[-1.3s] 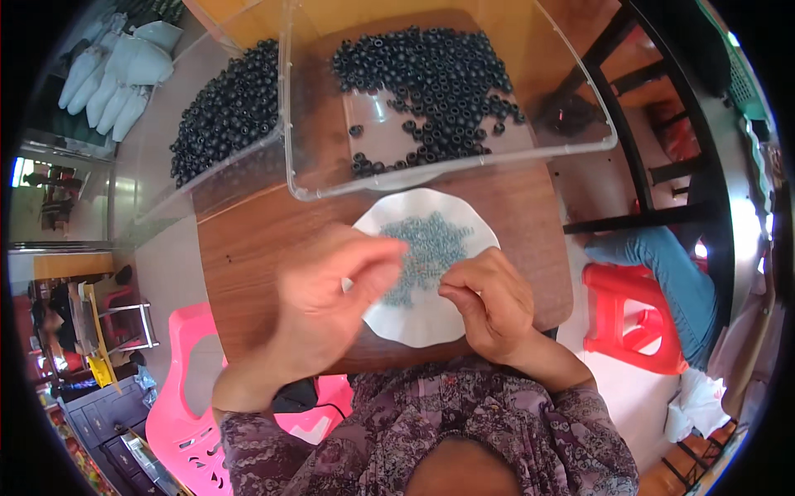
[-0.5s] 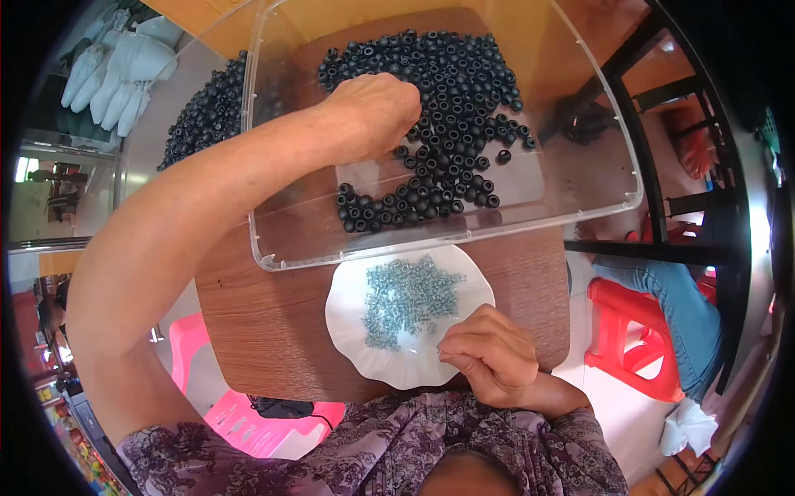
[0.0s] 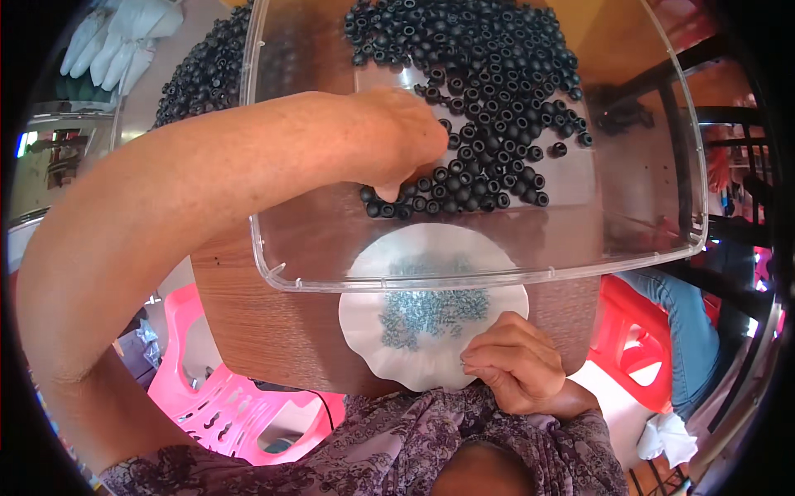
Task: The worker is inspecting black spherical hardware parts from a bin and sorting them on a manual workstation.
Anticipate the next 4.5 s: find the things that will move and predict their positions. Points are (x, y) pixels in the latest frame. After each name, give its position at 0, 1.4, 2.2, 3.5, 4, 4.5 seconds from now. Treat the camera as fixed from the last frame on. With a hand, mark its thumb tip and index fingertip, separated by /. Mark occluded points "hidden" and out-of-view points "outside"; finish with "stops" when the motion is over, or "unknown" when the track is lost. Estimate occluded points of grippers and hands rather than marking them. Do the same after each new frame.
black round hollow shell: hidden hidden (429, 398) (447, 346) (436, 332) hidden
left hand: (378, 177)/(392, 170) (470, 217)/(457, 184) (410, 402)/(434, 379) (431, 351)/(451, 335) (421, 332)/(440, 322) unknown
right hand: (466, 364)/(475, 356) (465, 368)/(474, 362) (441, 419)/(447, 426) (517, 374)/(505, 362) (459, 87)/(453, 76) (443, 74)/(440, 67)

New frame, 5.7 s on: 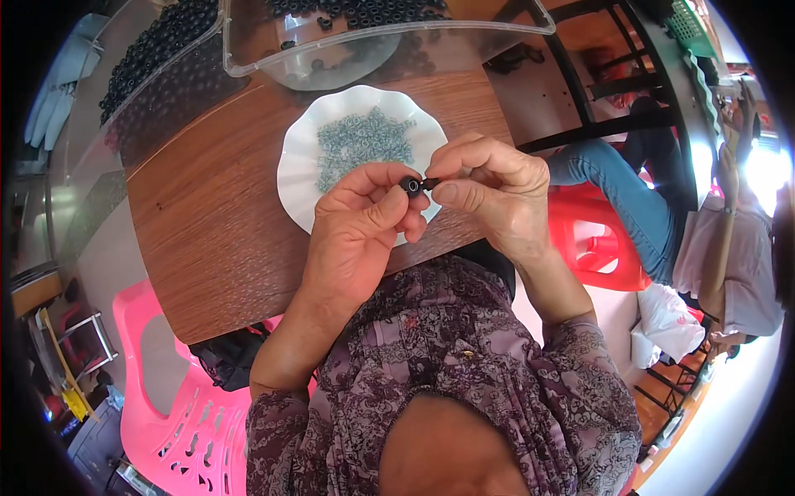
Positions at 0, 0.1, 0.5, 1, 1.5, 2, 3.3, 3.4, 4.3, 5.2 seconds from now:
black round hollow shell: (410, 186) (414, 187) (419, 188) (422, 191) (428, 193) (429, 196) (442, 187) (442, 188) (427, 189) (352, 185)
left hand: (396, 188)/(409, 173) (397, 190)/(410, 175) (409, 194)/(417, 174) (420, 195)/(422, 179) (424, 197)/(425, 184) (423, 198)/(425, 188) (424, 186)/(436, 177) (424, 187)/(436, 179) (418, 190)/(424, 176) (353, 195)/(351, 180)
right hand: (438, 197)/(437, 169) (438, 199)/(436, 173) (440, 192)/(437, 174) (438, 197)/(434, 177) (441, 193)/(431, 177) (440, 194)/(431, 179) (435, 203)/(449, 168) (434, 202)/(448, 168) (425, 201)/(433, 168) (401, 201)/(396, 159)

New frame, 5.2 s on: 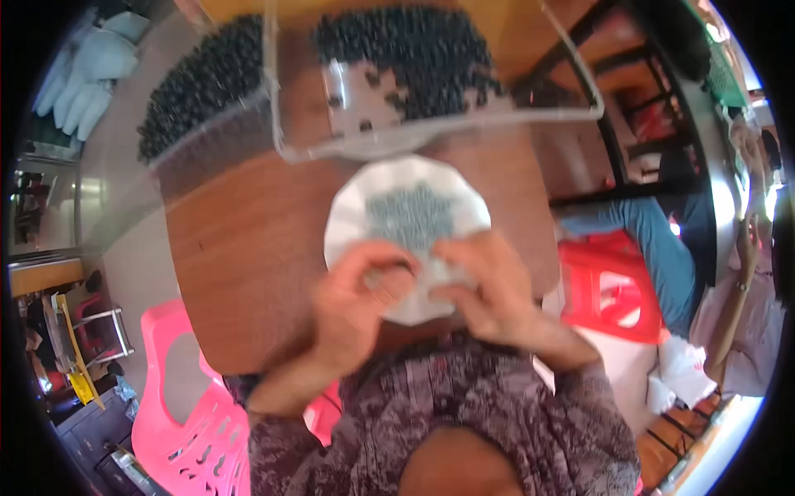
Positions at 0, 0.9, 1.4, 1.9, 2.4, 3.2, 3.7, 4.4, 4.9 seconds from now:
black round hollow shell: hidden hidden hidden hidden hidden hidden hidden (412, 233) (416, 290)
right hand: (444, 279)/(444, 246) (445, 264)/(434, 248) (440, 262)/(431, 251) (444, 264)/(428, 253) (446, 265)/(447, 249) (453, 262)/(458, 247) (457, 259)/(463, 243) (470, 288)/(476, 281) (470, 297)/(479, 285)

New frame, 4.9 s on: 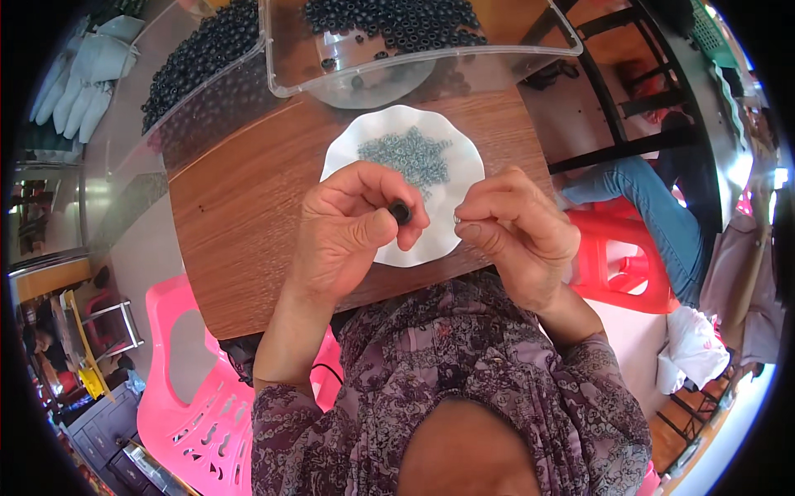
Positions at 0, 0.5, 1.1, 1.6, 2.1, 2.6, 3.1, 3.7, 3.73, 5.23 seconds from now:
black round hollow shell: (399, 212) (428, 230) (430, 217) (420, 202) (405, 184) (401, 186) (409, 187) (449, 225) stops
small black plunger insert: hidden hidden hidden hidden hidden hidden (439, 98) (465, 223) (465, 224) hidden
small metal spring: (457, 221) (434, 230) (433, 215) (420, 198) (408, 183) (403, 186) (410, 187) (451, 225) (451, 226) hidden
left hand: (389, 220)/(404, 192) (430, 243)/(420, 212) (422, 226)/(424, 204) (414, 210)/(422, 191) (398, 192)/(409, 180) (398, 196)/(403, 176) (398, 197)/(410, 180) (442, 234)/(448, 212) stops
right hand: (459, 229)/(466, 211) (443, 248)/(451, 224) (443, 229)/(441, 201) (449, 216)/(433, 192) (374, 24)/(370, 19) (362, 36)/(362, 37) (442, 101)/(439, 75) (470, 239)/(473, 212) (469, 239)/(472, 214) (459, 245)/(459, 210)

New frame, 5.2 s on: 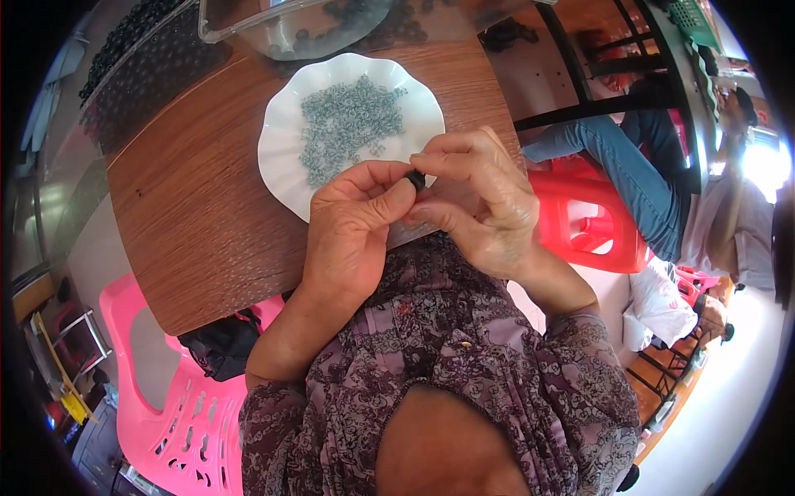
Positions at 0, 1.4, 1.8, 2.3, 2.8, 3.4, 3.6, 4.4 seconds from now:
black round hollow shell: (415, 180) (419, 192) (419, 182) (304, 190) hidden hidden hidden hidden
left hand: (406, 183)/(409, 169) (398, 184)/(410, 188) (396, 179)/(410, 180) (299, 200)/(288, 178) unknown
right hand: (421, 202)/(421, 159) (406, 208)/(422, 174) (407, 200)/(425, 170) (421, 188)/(418, 148) (402, 158)/(385, 148) (406, 169)/(394, 156) (411, 165)/(392, 149) (404, 157)/(403, 133)

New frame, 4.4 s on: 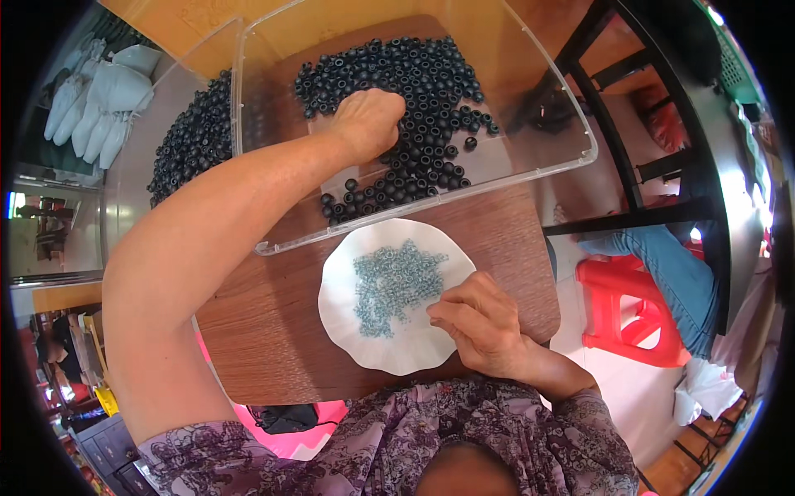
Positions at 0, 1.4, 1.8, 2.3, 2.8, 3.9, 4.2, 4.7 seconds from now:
black round hollow shell: hidden (398, 355) (417, 345) (413, 336) (409, 326) (404, 318) (404, 331) (401, 328)
small metal spring: hidden (431, 357) (419, 355) (415, 340) (410, 325) (406, 318) (406, 331) (404, 329)
left hand: (386, 129)/(384, 123) (384, 364)/(406, 337) (411, 355)/(418, 331) (410, 343)/(421, 325) (397, 330)/(416, 317) (399, 322)/(412, 313) (396, 334)/(411, 324) (400, 329)/(406, 324)
right hand: (441, 319)/(438, 308) (440, 360)/(444, 356) (434, 360)/(435, 355) (434, 352)/(417, 341) (467, 306)/(448, 286) (350, 124)/(341, 128) (391, 130)/(382, 130) (419, 145)/(411, 148)

